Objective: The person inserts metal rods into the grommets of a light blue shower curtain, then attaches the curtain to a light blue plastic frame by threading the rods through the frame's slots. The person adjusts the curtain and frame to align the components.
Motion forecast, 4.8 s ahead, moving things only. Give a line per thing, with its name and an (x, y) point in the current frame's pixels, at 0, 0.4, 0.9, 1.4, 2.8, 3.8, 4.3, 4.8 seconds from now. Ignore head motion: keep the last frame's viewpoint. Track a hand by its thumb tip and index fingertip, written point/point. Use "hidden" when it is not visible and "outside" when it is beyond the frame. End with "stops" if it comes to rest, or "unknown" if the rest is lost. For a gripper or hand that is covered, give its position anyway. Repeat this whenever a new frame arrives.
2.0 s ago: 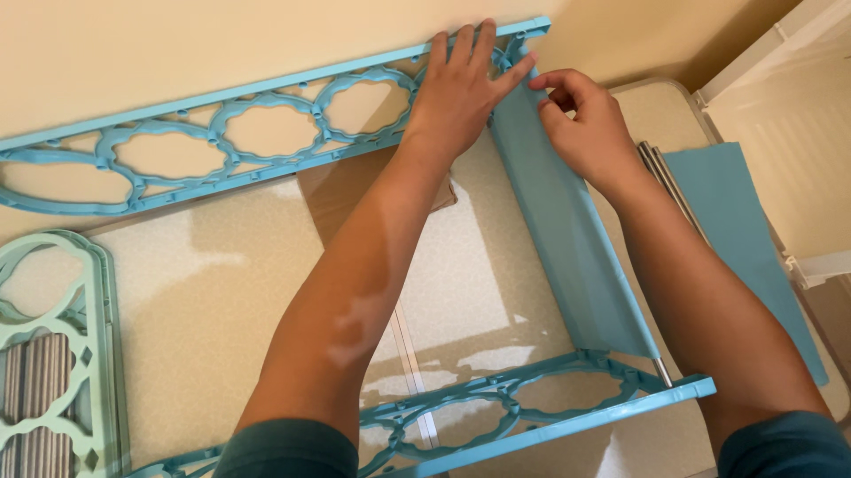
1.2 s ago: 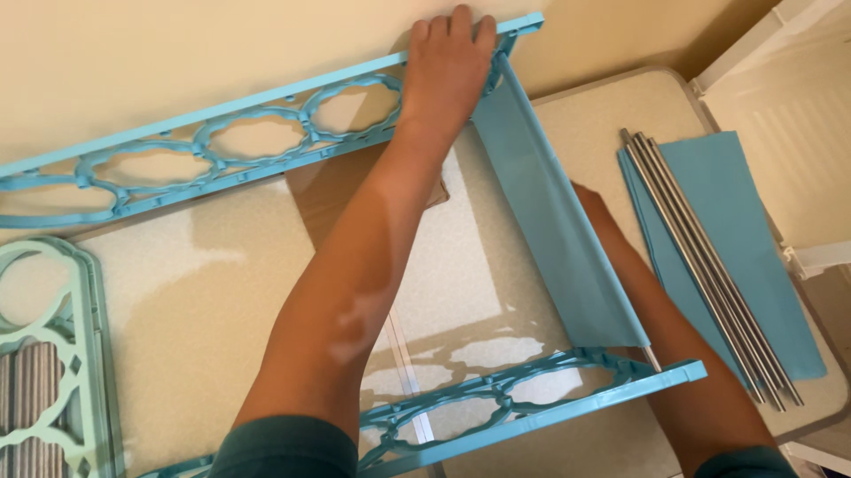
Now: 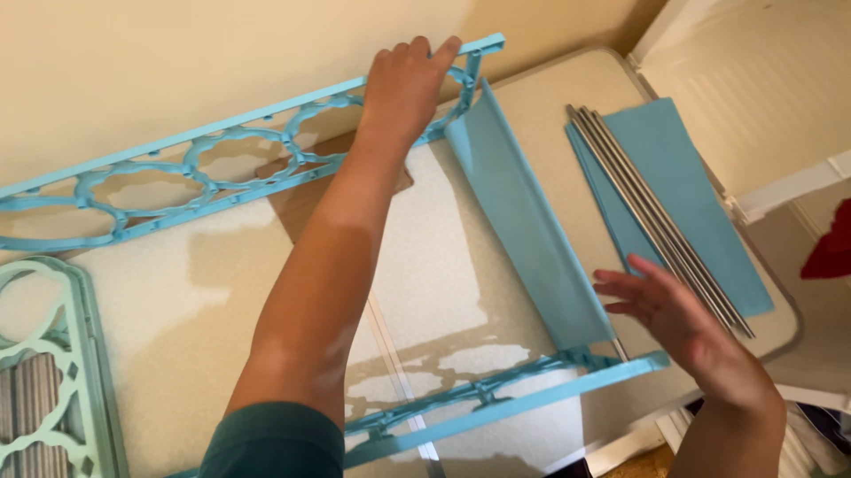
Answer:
blue fabric shelf on metal rods: (529, 223) (529, 223) (521, 218) (522, 220) (535, 225) (545, 236) stops
left hand: (422, 73)/(451, 39) (416, 74)/(446, 40) (413, 73)/(442, 39) (429, 67)/(437, 38) (443, 70)/(467, 34) (445, 77)/(475, 35) stops
right hand: (692, 339)/(630, 261) (641, 369)/(598, 287) (558, 337)/(566, 285) (558, 221)/(581, 170) (501, 130)/(503, 119) (481, 89)/(494, 80) (489, 86)/(499, 79) (490, 83)/(499, 79)

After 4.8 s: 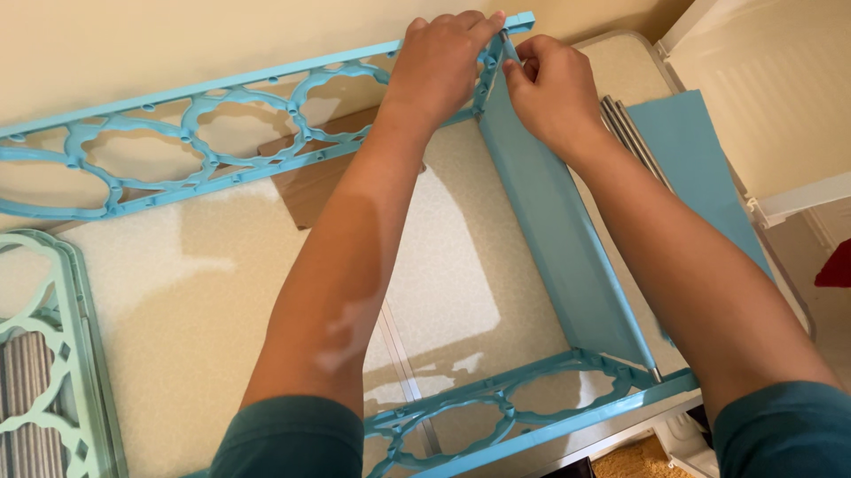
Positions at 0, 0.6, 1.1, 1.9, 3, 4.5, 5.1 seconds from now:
blue plastic lattice side frame: (245, 129) (240, 131) (239, 132) (237, 141) (235, 141) (232, 132) (220, 132)
blue plastic lattice side frame: (388, 441) (388, 441) (388, 441) (388, 441) (388, 441) (429, 416) (534, 369)
blue fabric shelf on metal rods: (556, 228) (552, 227) (553, 227) (543, 209) stops
left hand: (462, 59)/(497, 13) (458, 47)/(491, 13) (462, 53)/(495, 16) (455, 59)/(498, 21) (448, 120)/(458, 110) (444, 103)/(446, 60) (508, 374)/(524, 322)
right hand: (510, 66)/(518, 62) (511, 65)/(520, 62) (508, 64)/(516, 61) (554, 167)/(551, 146) (656, 293)/(641, 279) (641, 316)/(607, 308) (615, 267)/(577, 245)

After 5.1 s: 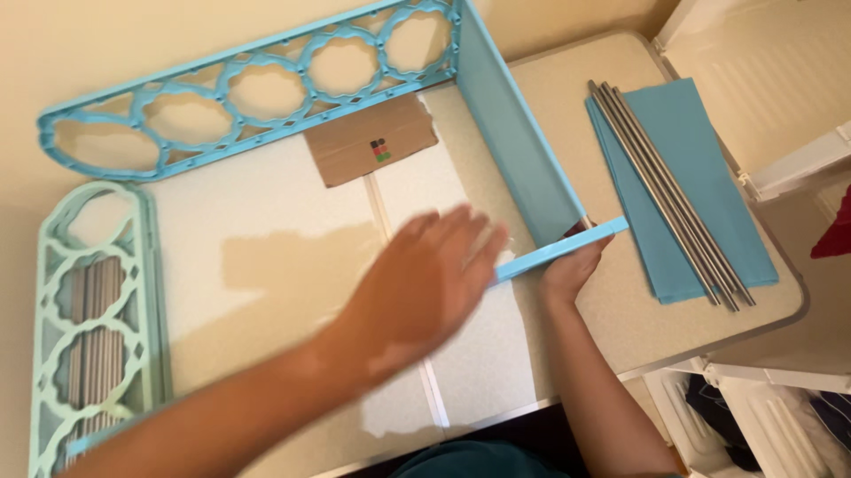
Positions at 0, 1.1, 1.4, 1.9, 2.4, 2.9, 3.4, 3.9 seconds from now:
blue plastic lattice side frame: (503, 270) (318, 331) (315, 314) (312, 336) (314, 322) (328, 333) (339, 332) (343, 316)
left hand: (482, 279)/(493, 229) (451, 294)/(445, 276) (450, 291)/(444, 269) (444, 301)/(441, 281) (448, 294)/(443, 268) (443, 291)/(438, 270) (451, 367)/(462, 355) (422, 348)/(430, 333)
right hand: (600, 227)/(567, 210) (623, 216)/(595, 187) (622, 219)/(602, 189) (605, 211)/(587, 195) (586, 206)/(563, 189) (675, 259)/(668, 207) (632, 232)/(593, 217) (632, 238)/(586, 217)

